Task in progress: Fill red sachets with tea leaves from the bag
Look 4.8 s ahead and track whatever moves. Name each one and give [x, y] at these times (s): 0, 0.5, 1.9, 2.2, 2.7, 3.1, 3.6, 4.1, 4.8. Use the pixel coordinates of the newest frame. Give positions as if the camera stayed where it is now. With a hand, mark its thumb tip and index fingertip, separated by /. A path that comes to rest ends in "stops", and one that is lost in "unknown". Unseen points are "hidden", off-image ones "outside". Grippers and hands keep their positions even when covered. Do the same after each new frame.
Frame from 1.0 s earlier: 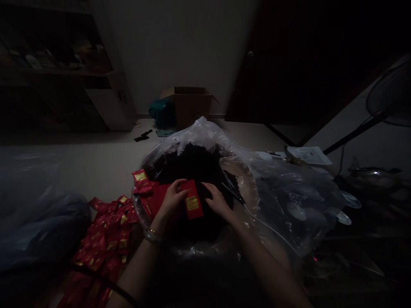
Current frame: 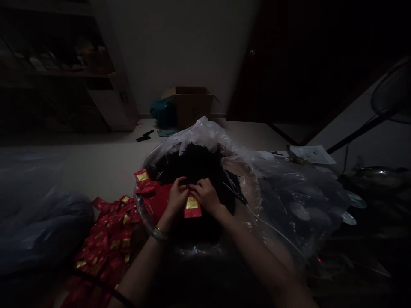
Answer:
red sachet with gold label: [192, 203] [191, 194] [191, 196] [192, 197] [193, 191] [193, 196] [194, 191] [189, 186] [190, 189]
left hand: [192, 189]/[186, 178] [193, 193]/[195, 192] [192, 196]/[194, 189] [194, 195]/[197, 189] [186, 186]/[192, 187] [190, 194]/[188, 197] [194, 198]/[187, 181] [187, 193]/[184, 182] [190, 194]/[188, 185]
right hand: [192, 189]/[189, 189] [192, 189]/[194, 190] [194, 185]/[195, 184] [196, 190]/[197, 192] [196, 191]/[192, 192] [194, 202]/[191, 203] [194, 176]/[195, 192] [203, 164]/[191, 177] [190, 189]/[194, 182]

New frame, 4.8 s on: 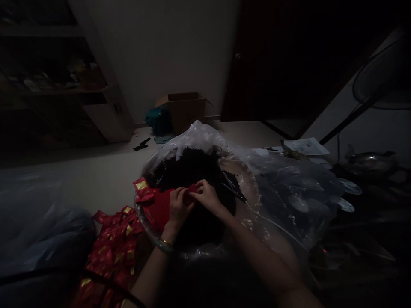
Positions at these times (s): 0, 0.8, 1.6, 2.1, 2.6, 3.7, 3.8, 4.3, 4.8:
red sachet with gold label: [190, 193] [191, 192] [190, 188] [183, 195] [180, 196] [191, 193] stops
left hand: [191, 199]/[187, 189] [193, 194]/[188, 184] [192, 196]/[184, 182] [181, 195]/[188, 193] [179, 193]/[185, 193] [193, 202]/[196, 192] [196, 201]/[198, 190] [198, 197]/[200, 187] [190, 189]/[195, 188]
right hand: [190, 194]/[193, 187] [191, 179]/[192, 190] [194, 183]/[191, 185] [187, 192]/[183, 194] [204, 217]/[198, 183] [213, 182]/[204, 177] [209, 181]/[199, 176] [198, 182]/[187, 177] [195, 196]/[192, 189]

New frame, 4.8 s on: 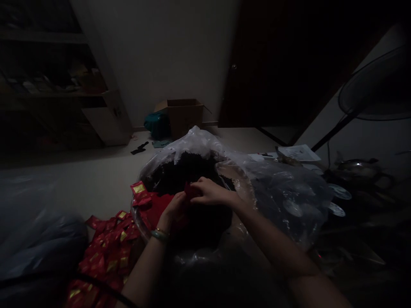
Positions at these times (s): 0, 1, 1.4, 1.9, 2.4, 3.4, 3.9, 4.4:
left hand: [188, 193]/[193, 192] [188, 195]/[189, 185] [193, 200]/[186, 188] [192, 199]/[184, 187] [192, 199]/[184, 187] [193, 199]/[181, 187] [197, 204]/[195, 194] [198, 202]/[195, 190]
right hand: [193, 200]/[191, 192] [190, 190]/[190, 198] [182, 193]/[185, 203] [208, 227]/[203, 198] [211, 197]/[207, 193] [198, 194]/[197, 187] [194, 189]/[190, 186] [191, 197]/[187, 196]

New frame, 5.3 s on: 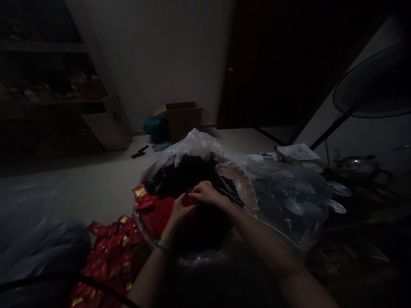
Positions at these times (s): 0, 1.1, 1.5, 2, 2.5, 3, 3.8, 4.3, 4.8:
red sachet with gold label: [188, 201] [191, 205] [192, 211] stops
black corded handheld heat sealer: [232, 195] [232, 195] [232, 195] [232, 195] [228, 191] [196, 197] stops
left hand: [199, 204]/[195, 194] [189, 195]/[190, 197] [192, 198]/[191, 199] [197, 205]/[195, 203] [197, 202]/[195, 198] [200, 206]/[199, 201] [201, 208]/[198, 204] [201, 209]/[199, 200] [200, 209]/[198, 199]
right hand: [189, 194]/[193, 200] [195, 196]/[194, 185] [193, 197]/[193, 197] [189, 197]/[188, 198] [230, 197]/[231, 188] [197, 203]/[194, 199] stops

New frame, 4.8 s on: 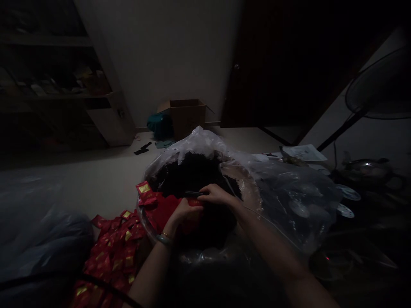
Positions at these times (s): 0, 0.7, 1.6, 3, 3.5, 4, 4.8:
red sachet with gold label: [193, 211] [192, 213] [196, 191] [113, 259] stops
red sachet with gold label: hidden hidden hidden [185, 211] [195, 197] [195, 206] [200, 195]
black corded handheld heat sealer: [198, 194] [217, 191] hidden [220, 196] stops
left hand: [203, 207]/[201, 197] [196, 196]/[194, 197] [192, 191]/[199, 198] [174, 193]/[169, 187] [195, 202]/[197, 199] [195, 204]/[197, 205] [197, 206]/[195, 190]
right hand: [198, 198]/[197, 197] [211, 192]/[214, 192] [199, 176]/[199, 179] [195, 204]/[193, 206] [198, 194]/[195, 179] [196, 194]/[195, 192] [200, 196]/[196, 196]

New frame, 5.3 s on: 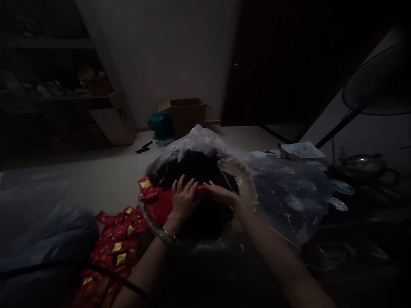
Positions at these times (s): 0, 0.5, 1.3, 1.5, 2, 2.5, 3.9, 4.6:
red sachet with gold label: [199, 191] [194, 193] [184, 190] stops
left hand: [198, 196]/[199, 184] [197, 196]/[194, 186] [189, 192]/[180, 184] [189, 192]/[180, 184] [190, 192]/[180, 183] [191, 194]/[183, 183] [189, 193]/[180, 183] [189, 194]/[179, 184]

